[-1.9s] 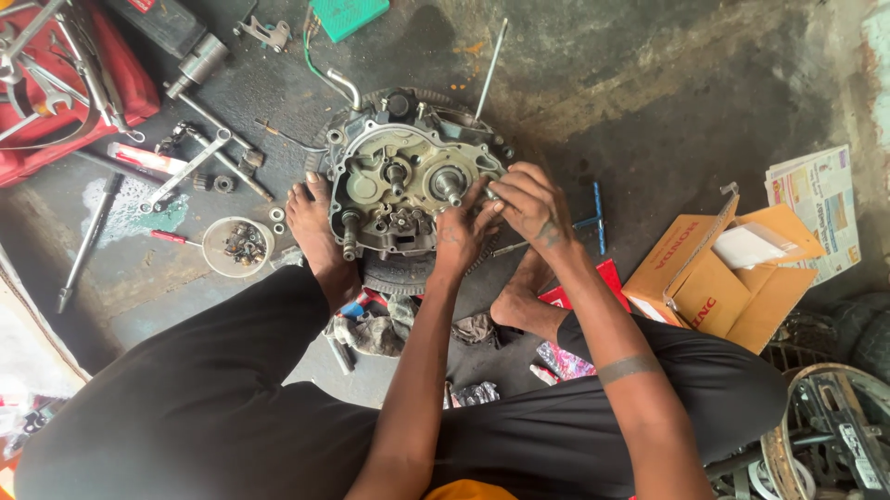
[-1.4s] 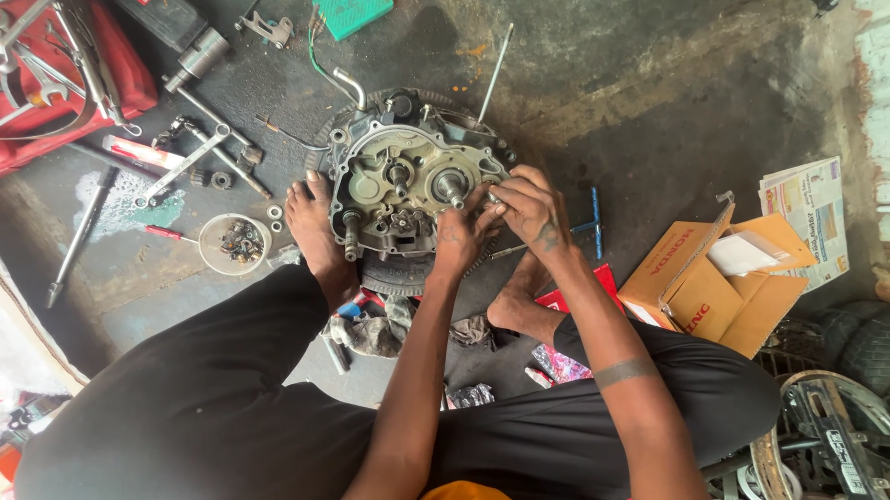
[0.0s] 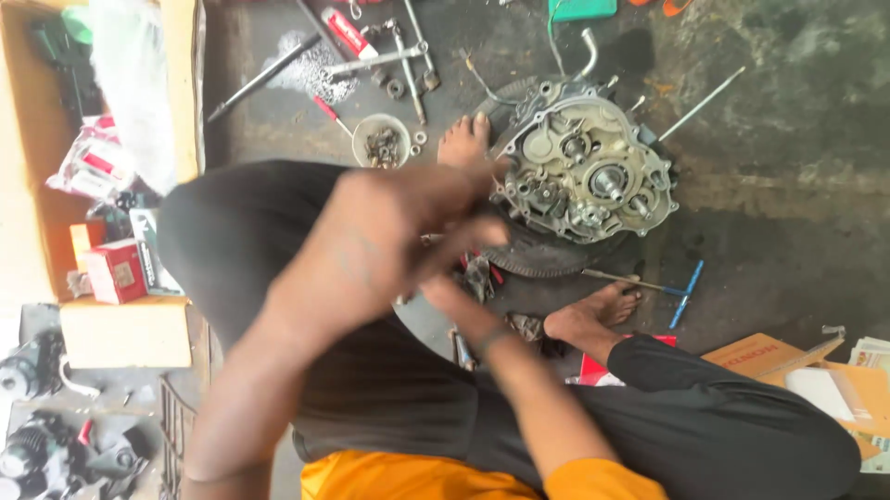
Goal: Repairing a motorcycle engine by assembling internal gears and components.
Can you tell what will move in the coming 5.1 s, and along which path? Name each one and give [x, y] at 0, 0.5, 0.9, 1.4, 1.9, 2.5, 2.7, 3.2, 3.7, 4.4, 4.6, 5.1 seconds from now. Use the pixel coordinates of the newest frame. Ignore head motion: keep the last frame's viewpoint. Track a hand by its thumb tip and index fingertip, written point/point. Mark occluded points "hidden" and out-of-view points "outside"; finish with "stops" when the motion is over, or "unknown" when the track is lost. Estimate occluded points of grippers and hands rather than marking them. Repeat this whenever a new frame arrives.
toothed metal gear: hidden hidden hidden [653, 249] [666, 230] [665, 224] [661, 223] [661, 227] [654, 224] stops
left hand: [493, 235]/[499, 155] [550, 289]/[578, 214] [575, 307]/[596, 300] [626, 193]/[639, 192] [643, 200]/[652, 192] [617, 207]/[645, 197] [611, 207]/[637, 200] [611, 209]/[636, 197] [602, 213]/[627, 194] [615, 223]/[634, 195] [638, 216]/[647, 203] [643, 214]/[648, 203]
right hand: [419, 253]/[419, 246] [467, 213]/[460, 189] [516, 294]/[532, 269] [625, 252]/[686, 238] [632, 233]/[697, 231] [633, 227]/[700, 225] [631, 226]/[697, 224] [629, 227]/[691, 228] [624, 226]/[682, 228] [623, 229]/[682, 234] stops

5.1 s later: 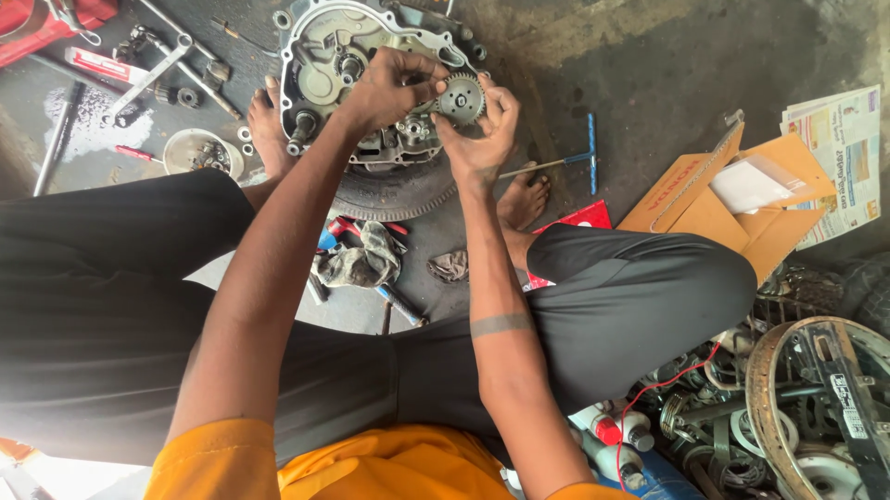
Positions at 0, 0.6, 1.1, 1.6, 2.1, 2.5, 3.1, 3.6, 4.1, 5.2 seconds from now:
left hand: [441, 90]/[445, 78] [439, 90]/[438, 82] [445, 97]/[444, 75] [449, 90]/[443, 88] [447, 84]/[439, 87] [448, 83]/[444, 76] [458, 80]/[448, 80] [458, 82]/[449, 84] [450, 84]/[443, 76] [267, 6]/outside
right hand: [436, 117]/[487, 87] [435, 119]/[488, 85] [436, 118]/[489, 83] [434, 115]/[488, 80] [431, 111]/[481, 79] [429, 108]/[477, 74] [433, 110]/[473, 69] [437, 110]/[471, 78] [434, 111]/[468, 69] [393, 118]/[398, 108]

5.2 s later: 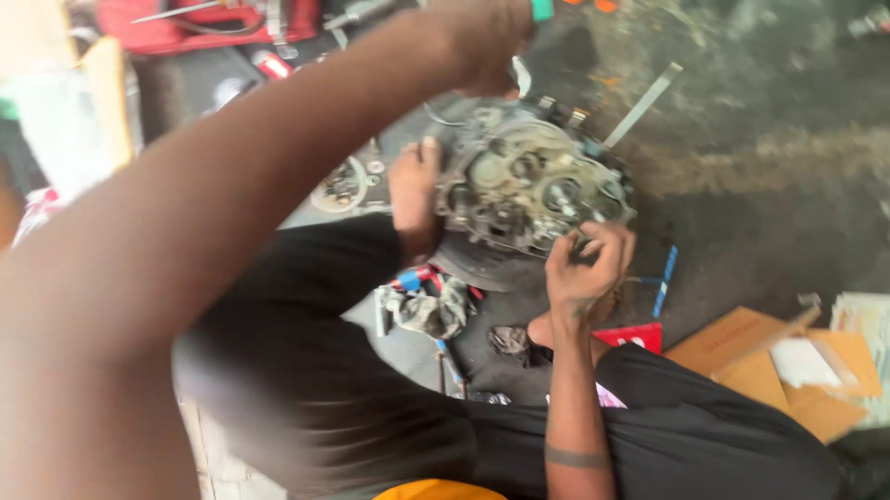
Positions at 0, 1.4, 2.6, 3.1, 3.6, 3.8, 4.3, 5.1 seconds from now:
metal counterweight with collar: hidden [340, 227] outside hidden hidden hidden [676, 323] [666, 318]
stained light grey rag: [428, 306] [428, 306] [781, 416] [856, 446] [782, 400] [726, 374] [670, 361] [635, 380]
left hand: [511, 103]/[514, 53] [345, 238]/[342, 213] outside outside [763, 405]/[820, 389] [728, 385]/[773, 365] [676, 339]/[699, 305] [646, 322]/[659, 300]
right hand: [570, 235]/[584, 233] [419, 315]/[420, 293] outside [884, 469]/outside [797, 397]/[831, 383] [768, 359]/[775, 360] [695, 348]/[708, 343] [657, 332]/[685, 312]

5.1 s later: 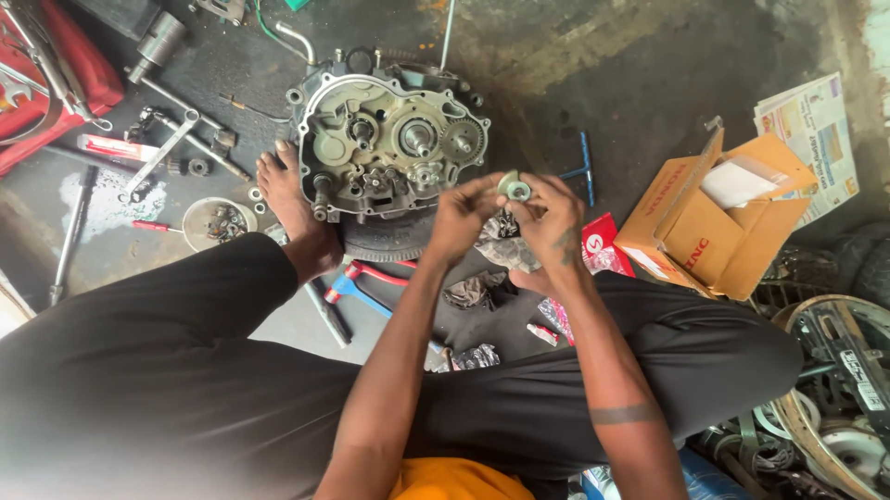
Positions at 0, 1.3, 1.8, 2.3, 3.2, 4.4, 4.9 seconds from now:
metal counterweight with collar: [515, 187] [482, 159] [509, 152] [475, 157] [500, 164] [470, 158] [470, 158]
left hand: [504, 201]/[507, 176] [458, 177]/[451, 137] [457, 175]/[452, 134] [456, 171]/[451, 135] stops
right hand: [511, 203]/[519, 174] [472, 172]/[495, 154] [495, 166]/[516, 150] [464, 167]/[487, 149] [477, 175]/[493, 141] [462, 177]/[487, 136] [461, 176]/[480, 137]

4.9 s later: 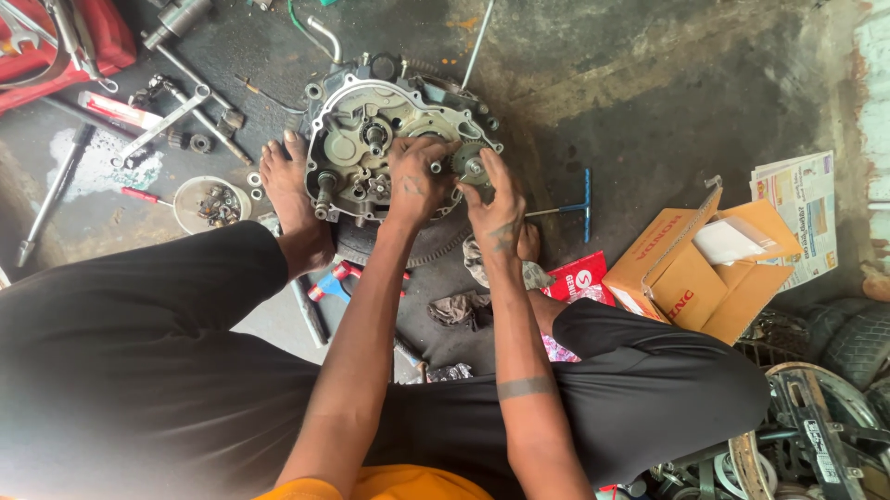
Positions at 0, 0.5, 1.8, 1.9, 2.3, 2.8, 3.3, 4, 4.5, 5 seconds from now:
right hand: [463, 186]/[487, 151] [460, 177]/[483, 160] [460, 170]/[479, 171] [461, 171]/[481, 165] [467, 182]/[489, 171] [472, 183]/[490, 170] [461, 172]/[485, 162] [454, 172]/[478, 159] stops

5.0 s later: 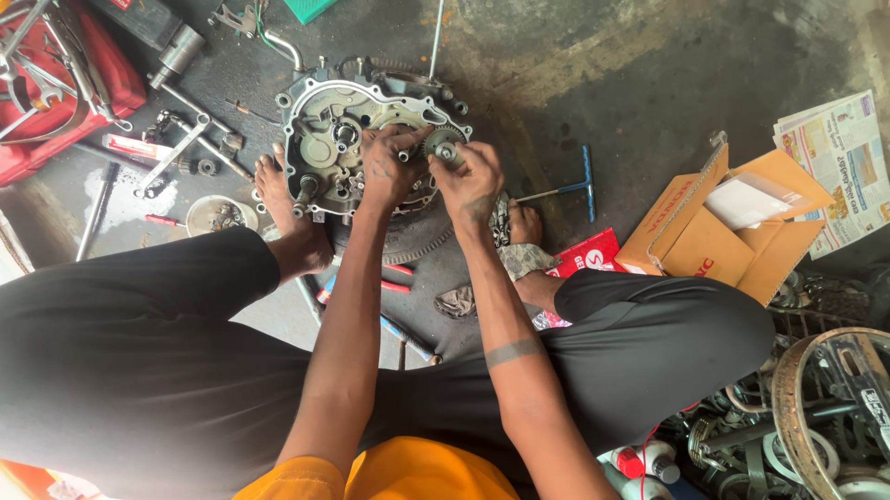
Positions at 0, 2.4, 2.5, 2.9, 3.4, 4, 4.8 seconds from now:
right hand: [434, 158]/[453, 145] [353, 207]/[363, 201] [323, 184]/[333, 177] [199, 177]/[196, 169] [207, 132]/[203, 120] [263, 129]/[264, 118] [384, 67]/[386, 65]

